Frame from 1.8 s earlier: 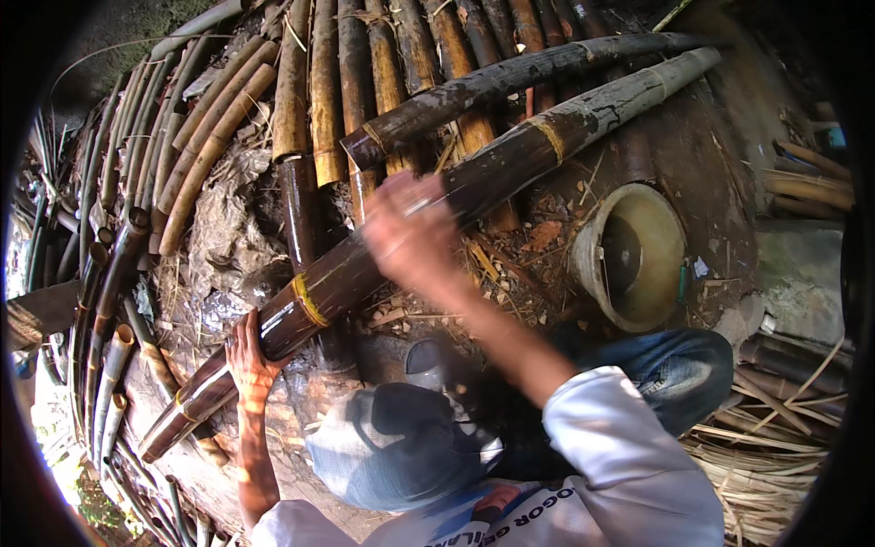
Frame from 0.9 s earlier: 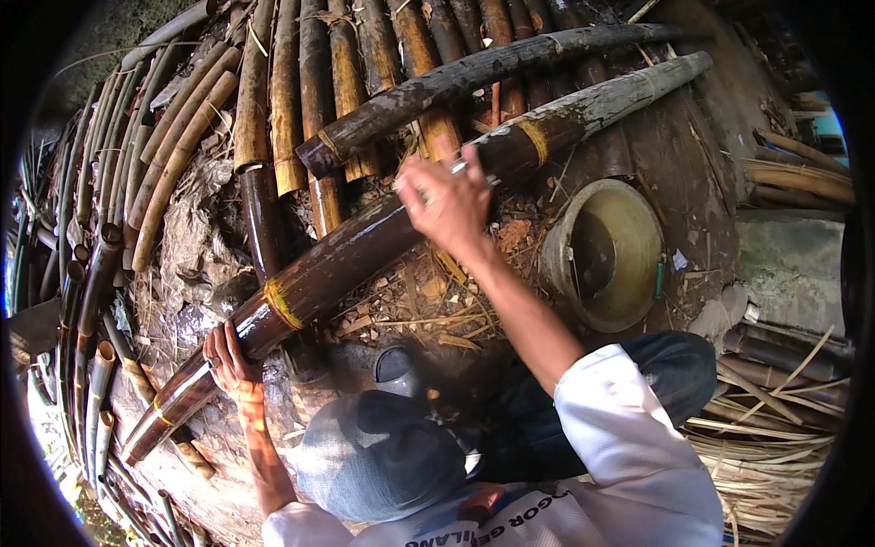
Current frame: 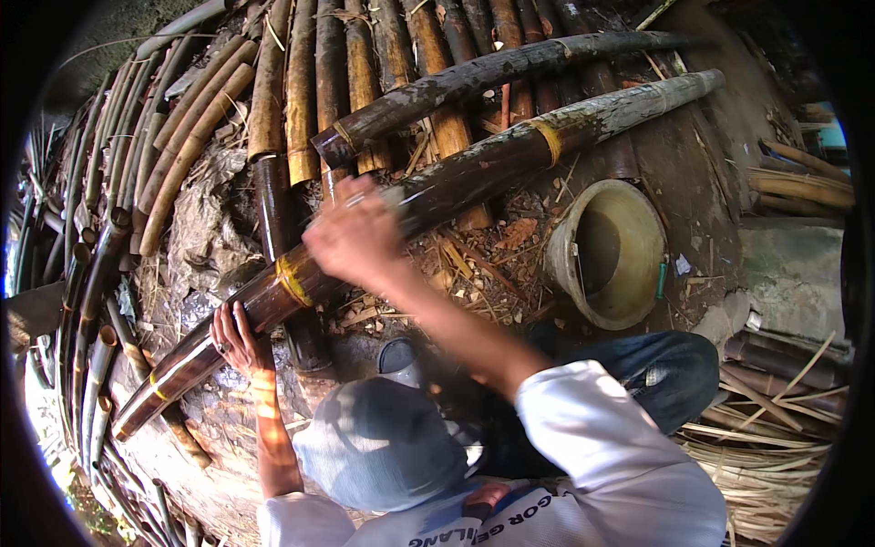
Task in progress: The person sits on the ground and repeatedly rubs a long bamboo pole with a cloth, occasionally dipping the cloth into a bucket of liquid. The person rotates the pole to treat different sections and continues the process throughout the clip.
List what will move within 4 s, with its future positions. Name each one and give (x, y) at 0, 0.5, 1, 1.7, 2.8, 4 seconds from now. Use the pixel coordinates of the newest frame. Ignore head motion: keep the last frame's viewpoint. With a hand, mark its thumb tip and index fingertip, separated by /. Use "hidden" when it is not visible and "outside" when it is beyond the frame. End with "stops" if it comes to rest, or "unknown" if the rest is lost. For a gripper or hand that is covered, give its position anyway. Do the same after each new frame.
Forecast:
long dark bamboo pole with a pale end: (420, 200) (402, 202) (416, 198) (405, 204) (421, 204) (440, 202)
small grey scrubbing cloth: (358, 213) (461, 147) (555, 119) (405, 187) (481, 155) (401, 199)
left hand: (255, 315)/(236, 298) (266, 323)/(234, 277) (253, 303)/(241, 276) (274, 317)/(238, 267) (276, 325)/(243, 273) (266, 333)/(234, 283)
right hand: (332, 231)/(344, 217) (435, 146)/(443, 131) (510, 121)/(514, 114) (388, 185)/(397, 166) (439, 157)/(450, 148) (381, 203)/(388, 192)

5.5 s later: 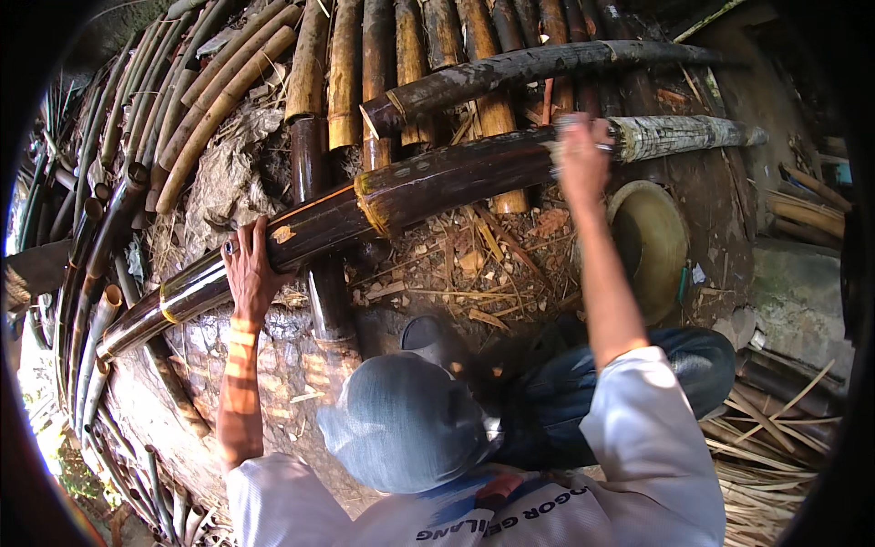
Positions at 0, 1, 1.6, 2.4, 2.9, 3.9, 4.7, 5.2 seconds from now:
long dark bamboo pole with a pale end: (472, 170) (458, 189) (469, 188) (483, 199) (482, 208) (480, 210) (484, 207) (493, 185)
small grey scrubbing cloth: (577, 139) (368, 195) (437, 169) (503, 168) (533, 166) (501, 173) (527, 162) (641, 258)
left hand: (289, 272)/(262, 215) (296, 281)/(263, 227) (298, 285)/(262, 237) (295, 292)/(272, 245) (293, 283)/(277, 260) (295, 277)/(277, 260) (291, 281)/(271, 261) (281, 288)/(258, 238)
right hand: (545, 132)/(556, 117) (362, 197)/(366, 190) (423, 179)/(425, 166) (465, 170)/(475, 165) (504, 167)/(511, 162) (477, 177)/(484, 172) (494, 170)/(496, 164) (621, 223)/(619, 227)

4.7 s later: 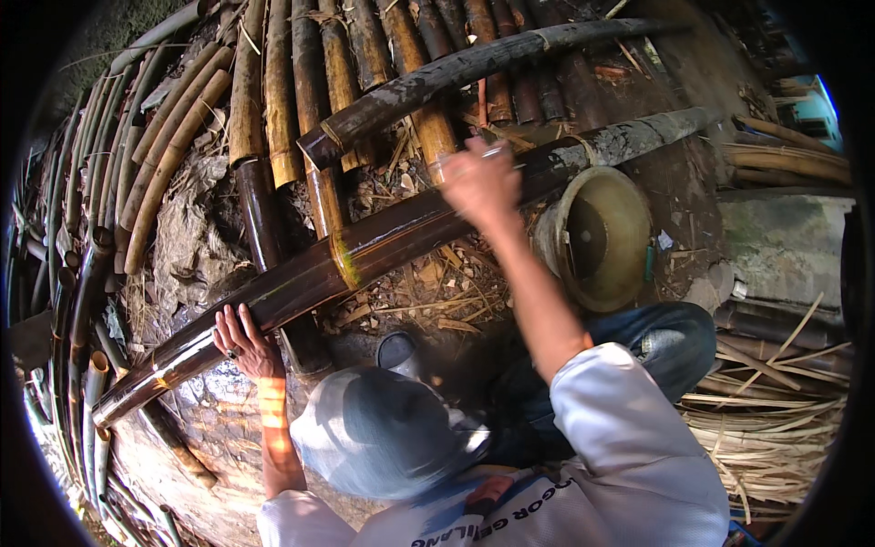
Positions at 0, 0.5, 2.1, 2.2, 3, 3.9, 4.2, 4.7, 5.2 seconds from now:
long dark bamboo pole with a pale end: (440, 216) (446, 192) (417, 178) (402, 187) (372, 193) (376, 202) (376, 210) (381, 223) (380, 211)
small grey scrubbing cloth: (476, 164) (609, 238) (383, 189) (411, 169) (503, 95) (550, 93) (363, 205) (367, 216) (369, 208)
left hand: (264, 318)/(241, 302) (256, 326)/(226, 281) (337, 263)/(310, 197) (322, 274)/(294, 209) (290, 292)/(252, 238) (300, 299)/(258, 251) (298, 305)/(257, 267) (304, 320)/(274, 290) (287, 318)/(238, 272)
right hand: (444, 178)/(445, 172) (582, 207)/(582, 211) (371, 188)/(370, 168) (376, 182)/(374, 162) (481, 88)/(490, 75) (532, 82)/(536, 72) (339, 216)/(337, 190) (338, 235)/(339, 220) (345, 218)/(331, 190)

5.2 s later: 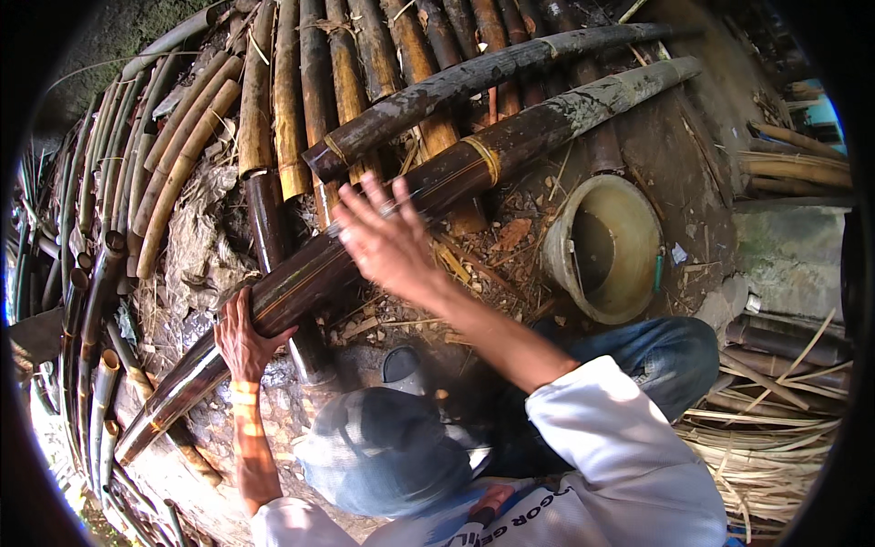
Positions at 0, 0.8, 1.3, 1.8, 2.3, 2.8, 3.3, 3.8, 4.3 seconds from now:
long dark bamboo pole with a pale end: (383, 227) (393, 222) (404, 230) (404, 235) (402, 246) (405, 246) (392, 229) (404, 236) (410, 229)
small grey scrubbing cloth: (369, 226) (503, 134) (498, 149) (494, 160) (445, 196) (475, 195) (526, 134) (589, 139) (579, 144)
left hand: (292, 331)/(244, 287) (302, 320)/(257, 284) (306, 325)/(263, 294) (309, 330)/(267, 303) (310, 328)/(277, 313) (318, 340)/(288, 323) (267, 361)/(230, 309) (269, 338)/(234, 313) (262, 318)/(238, 308)
right hand: (346, 236)/(331, 209) (489, 138)/(497, 110) (476, 139)/(493, 118) (467, 163)/(474, 141) (419, 188)/(434, 169) (438, 188)/(449, 175) (501, 115)/(504, 111) (570, 112)/(567, 110) (562, 120)/(557, 121)

